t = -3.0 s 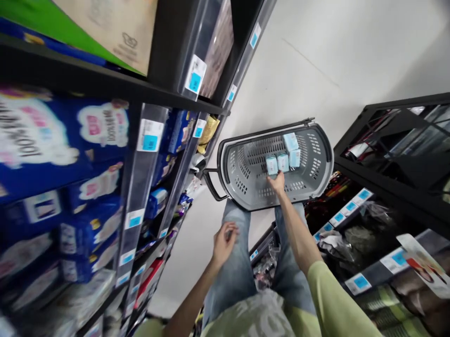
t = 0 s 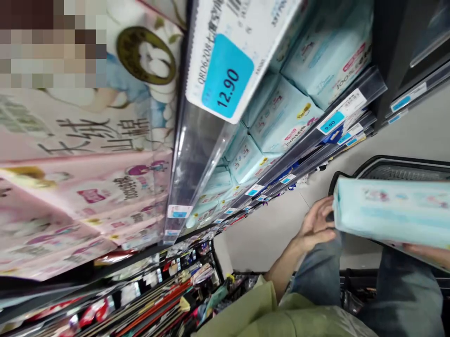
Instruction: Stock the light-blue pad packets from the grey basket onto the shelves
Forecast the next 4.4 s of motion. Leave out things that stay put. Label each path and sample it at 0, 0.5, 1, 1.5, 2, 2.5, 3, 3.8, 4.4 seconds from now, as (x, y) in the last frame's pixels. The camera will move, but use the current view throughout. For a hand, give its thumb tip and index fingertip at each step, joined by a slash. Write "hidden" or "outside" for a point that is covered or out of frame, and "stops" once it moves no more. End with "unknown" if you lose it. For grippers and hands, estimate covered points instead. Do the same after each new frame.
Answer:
light-blue pad packet: hidden (251, 150) (228, 170) (229, 164) stops
light-blue pad packet: (444, 211) (444, 211) (444, 211) (444, 211) (444, 211) (444, 211) (414, 203) (445, 218) (422, 204)
left hand: (334, 239)/(329, 198) (250, 191)/(262, 170) (253, 187)/(263, 175) (356, 240)/(355, 237) (386, 201)/(391, 199) (378, 224)/(383, 225) (390, 188)/(384, 188) (425, 223)/(399, 205) (418, 213)/(399, 197)

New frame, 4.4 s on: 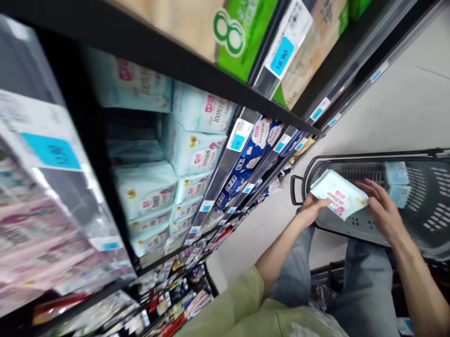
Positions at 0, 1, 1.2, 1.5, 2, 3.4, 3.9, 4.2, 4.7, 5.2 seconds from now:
light-blue pad packet: (339, 195) (340, 210) (332, 211) (310, 211) (197, 169) hidden hidden hidden hidden hidden
light-blue pad packet: (399, 195) (399, 195) (399, 195) (399, 195) (399, 195) (399, 195) (399, 195) (400, 198) (360, 190) (364, 192)
left hand: (335, 203)/(329, 190) (323, 208)/(319, 194) (318, 212)/(313, 195) (290, 231)/(284, 195) (193, 228)/(193, 205) (235, 218)/(240, 204) (308, 226)/(305, 225) (300, 220)/(296, 221) (304, 224)/(301, 224) (303, 224)/(302, 222)
right hand: (361, 199)/(363, 182) (354, 210)/(357, 192) (344, 216)/(350, 195) (312, 230)/(328, 189) (210, 197)/(204, 133) (253, 182)/(247, 176) (383, 188)/(405, 182) (384, 182)/(401, 178) (361, 199)/(370, 192) (364, 200)/(364, 198)

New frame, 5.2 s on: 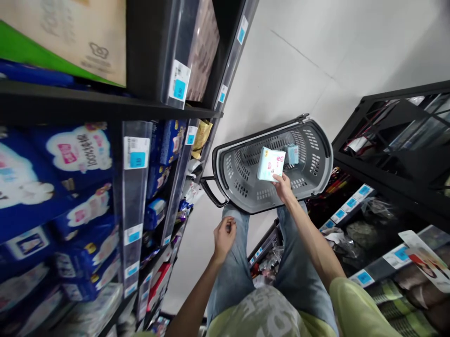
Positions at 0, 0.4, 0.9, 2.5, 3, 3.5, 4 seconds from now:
light-blue pad packet: (271, 165) (237, 219) (233, 221) hidden hidden hidden hidden
light-blue pad packet: (292, 154) (292, 154) (291, 153) (303, 197) (266, 222) (165, 287) hidden
left hand: (234, 223)/(234, 220) (242, 228)/(228, 212) (239, 227)/(221, 214) unknown
right hand: (272, 175)/(273, 170) (250, 234)/(245, 213) (284, 158)/(295, 155) (294, 230)/(298, 208) unknown

